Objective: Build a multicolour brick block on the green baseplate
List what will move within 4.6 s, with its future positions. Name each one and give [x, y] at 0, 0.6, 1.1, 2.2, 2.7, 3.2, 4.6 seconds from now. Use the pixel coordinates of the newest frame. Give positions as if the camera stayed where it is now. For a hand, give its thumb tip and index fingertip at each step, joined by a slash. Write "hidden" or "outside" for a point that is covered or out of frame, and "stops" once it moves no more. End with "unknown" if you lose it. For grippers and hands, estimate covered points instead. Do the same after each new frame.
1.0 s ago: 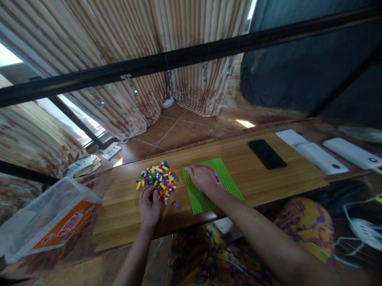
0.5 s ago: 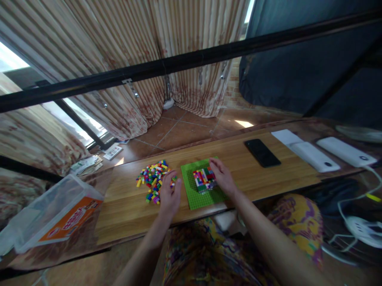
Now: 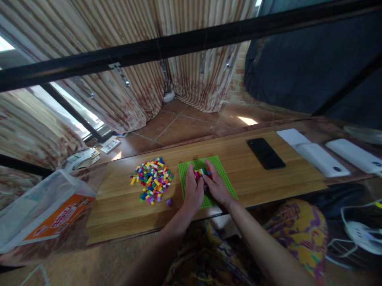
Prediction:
left hand: [200, 178]/[192, 165] [203, 180]/[194, 165] [195, 170]/[192, 162] [195, 175]/[194, 164] [196, 175]/[193, 164] [207, 182]/[199, 166] [202, 179]/[203, 170]
right hand: [203, 175]/[204, 160] [207, 172]/[205, 160] [214, 167]/[208, 159] [211, 171]/[207, 162] [210, 171]/[205, 164] [210, 171]/[207, 164] [207, 176]/[206, 164]

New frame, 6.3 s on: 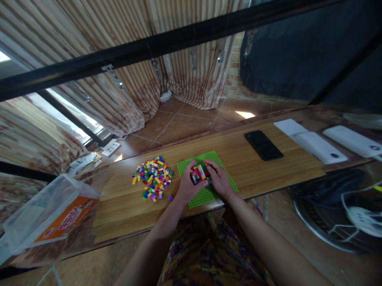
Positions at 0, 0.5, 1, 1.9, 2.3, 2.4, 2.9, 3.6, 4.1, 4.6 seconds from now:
small purple brick: [170, 198] [170, 198] [170, 198] [170, 198] [170, 198] [170, 198] [174, 195] [180, 190] hidden hidden
left hand: [204, 181]/[195, 162] [207, 187]/[198, 160] [206, 188]/[201, 162] [202, 190]/[196, 162] [199, 187]/[189, 160] [199, 187]/[188, 163] [181, 201]/[178, 187] [181, 191]/[184, 190] [200, 173]/[203, 171] [203, 173]/[205, 172]
right hand: [208, 167]/[203, 162] [210, 162]/[203, 161] [210, 160]/[204, 163] [207, 189]/[201, 158] [202, 186]/[203, 156] stops

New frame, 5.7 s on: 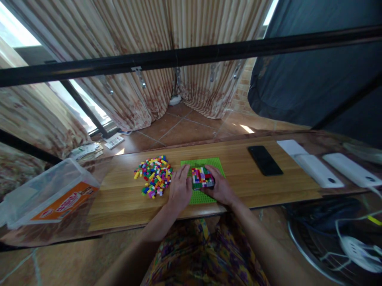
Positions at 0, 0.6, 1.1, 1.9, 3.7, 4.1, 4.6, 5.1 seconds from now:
left hand: [190, 178]/[191, 167] [211, 190]/[208, 172] [207, 188]/[208, 171] [205, 186]/[207, 171] stops
right hand: [202, 189]/[204, 167] [209, 190]/[205, 167] [256, 158]/[275, 157] [251, 156]/[268, 155] unknown

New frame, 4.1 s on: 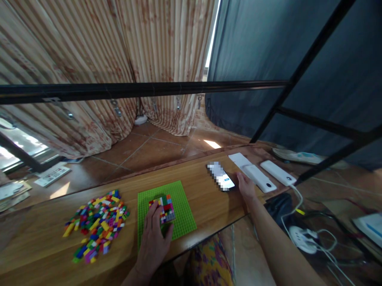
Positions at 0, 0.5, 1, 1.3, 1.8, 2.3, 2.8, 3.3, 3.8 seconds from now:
right hand: [237, 173]/[233, 176] [227, 178]/[230, 173] [231, 175]/[231, 173] [231, 175]/[232, 172] [231, 175]/[231, 171] [222, 177]/[222, 171] [215, 175]/[215, 171] [228, 183]/[228, 179] [225, 177]/[226, 174]

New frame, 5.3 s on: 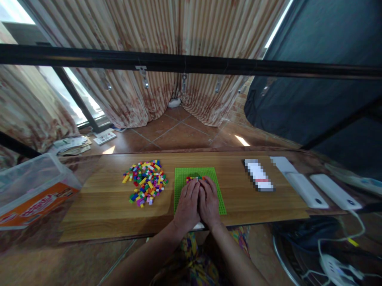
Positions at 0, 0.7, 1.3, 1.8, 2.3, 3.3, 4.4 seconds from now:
left hand: [199, 201]/[201, 183] [198, 202]/[201, 183] [198, 202]/[201, 184] [198, 202]/[201, 184] [197, 202]/[201, 184] [198, 202]/[202, 184] [124, 189]/[123, 181]

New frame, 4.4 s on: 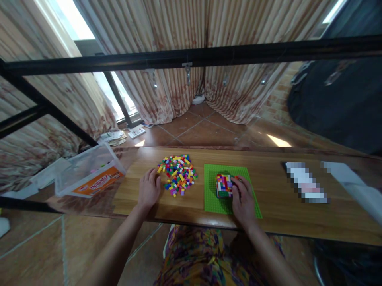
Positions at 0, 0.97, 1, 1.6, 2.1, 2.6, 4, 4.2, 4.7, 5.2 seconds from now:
yellow brick: hidden hidden hidden [223, 192] [228, 182] stops
left hand: [158, 177]/[157, 170] [165, 177]/[164, 173] stops
right hand: [235, 188]/[231, 179] [181, 180]/[178, 175] [181, 180]/[178, 175] [222, 196]/[222, 186] [228, 187]/[223, 178] [230, 183]/[227, 175] [235, 177]/[233, 173] [247, 181]/[243, 177] [193, 201]/[188, 198] [183, 192]/[183, 187]

